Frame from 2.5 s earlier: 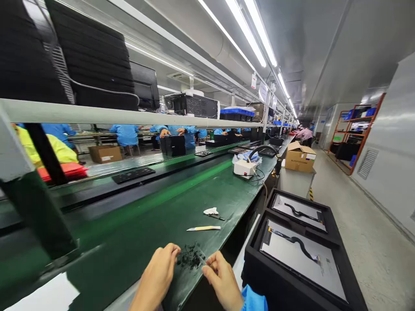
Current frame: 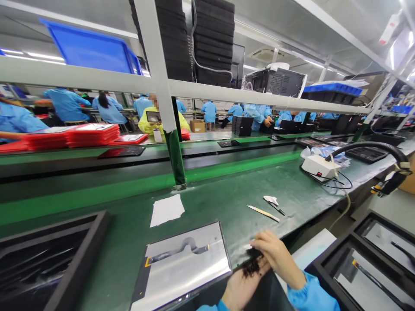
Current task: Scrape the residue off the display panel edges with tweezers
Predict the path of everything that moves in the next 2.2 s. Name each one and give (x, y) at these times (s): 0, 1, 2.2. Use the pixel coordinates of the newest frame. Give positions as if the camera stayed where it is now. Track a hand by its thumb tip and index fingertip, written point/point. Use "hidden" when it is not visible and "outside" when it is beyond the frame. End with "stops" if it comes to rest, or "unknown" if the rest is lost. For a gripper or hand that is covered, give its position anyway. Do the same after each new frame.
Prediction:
metal tweezers: (250, 245) (241, 240) (269, 204)
clump of black residue scraps: (252, 263) (246, 274) (234, 298)
bunch of wooden stick, black tool and white wipe: (268, 208) (268, 208) (258, 211)
left hand: (248, 252)/(255, 238) (248, 261)/(253, 243) (236, 280)/(249, 270)
right hand: (256, 240)/(247, 244) (248, 237)/(242, 244) (263, 208)/(266, 209)

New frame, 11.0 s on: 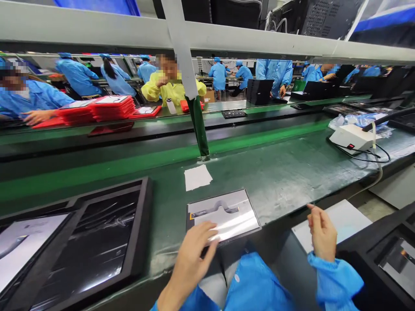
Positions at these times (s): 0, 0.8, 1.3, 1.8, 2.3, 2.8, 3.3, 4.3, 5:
metal tweezers: (310, 208) (267, 232) (265, 236) (265, 235) (267, 233) (265, 237) (249, 241) (242, 242) (241, 242)
left hand: (214, 240)/(218, 234) (242, 242)/(251, 225) (244, 248)/(249, 228) (246, 250)/(250, 229) (240, 240)/(244, 217) (218, 254)/(221, 233) (224, 250)/(229, 235) stops
right hand: (313, 208)/(307, 205) (267, 231)/(264, 235) (267, 237)/(264, 242) (267, 235)/(264, 239) (269, 234)/(265, 238) (266, 242)/(264, 241) (252, 241)/(249, 246) (247, 241)/(243, 249) (239, 240)/(246, 252)

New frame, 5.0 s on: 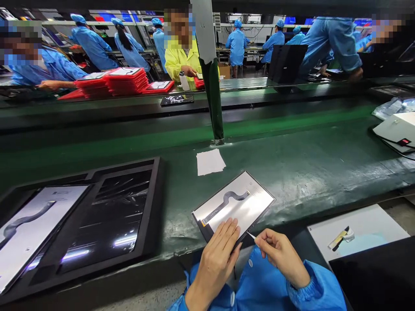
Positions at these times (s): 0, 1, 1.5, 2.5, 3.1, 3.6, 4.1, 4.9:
left hand: (236, 242)/(242, 228) (233, 242)/(247, 226) (233, 241)/(238, 220) (225, 245)/(236, 219) (224, 246)/(236, 219) (223, 246)/(236, 218) (222, 248)/(234, 218) (224, 246)/(231, 217)
right hand: (252, 236)/(258, 248) (252, 239)/(260, 256) (249, 241)/(259, 253) (251, 240)/(257, 254) (251, 242)/(256, 254) (253, 239)/(250, 253) (254, 238)/(250, 252) (259, 235)/(257, 249)

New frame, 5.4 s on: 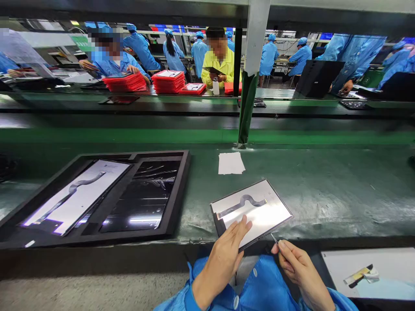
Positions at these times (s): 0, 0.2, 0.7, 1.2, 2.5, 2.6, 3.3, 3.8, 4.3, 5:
metal tweezers: (276, 241) (279, 238) (290, 233) (301, 228) (338, 216) (347, 217) (287, 232) (281, 242) (294, 236) (339, 246)
left hand: (233, 247)/(247, 219) (233, 248)/(248, 219) (234, 249)/(250, 221) (233, 249)/(251, 222) (233, 248)/(251, 222) (233, 248)/(251, 222) (266, 224)/(268, 224) (273, 226)/(276, 236) (265, 209)/(263, 220) (252, 220)/(253, 222)
right hand: (278, 240)/(271, 254) (282, 238)/(275, 252) (295, 234)/(287, 247) (304, 229)/(298, 242) (341, 219)/(333, 229) (350, 220)/(343, 229) (289, 237)/(283, 242) (286, 245)/(277, 245) (297, 240)/(291, 245) (336, 247)/(329, 252)

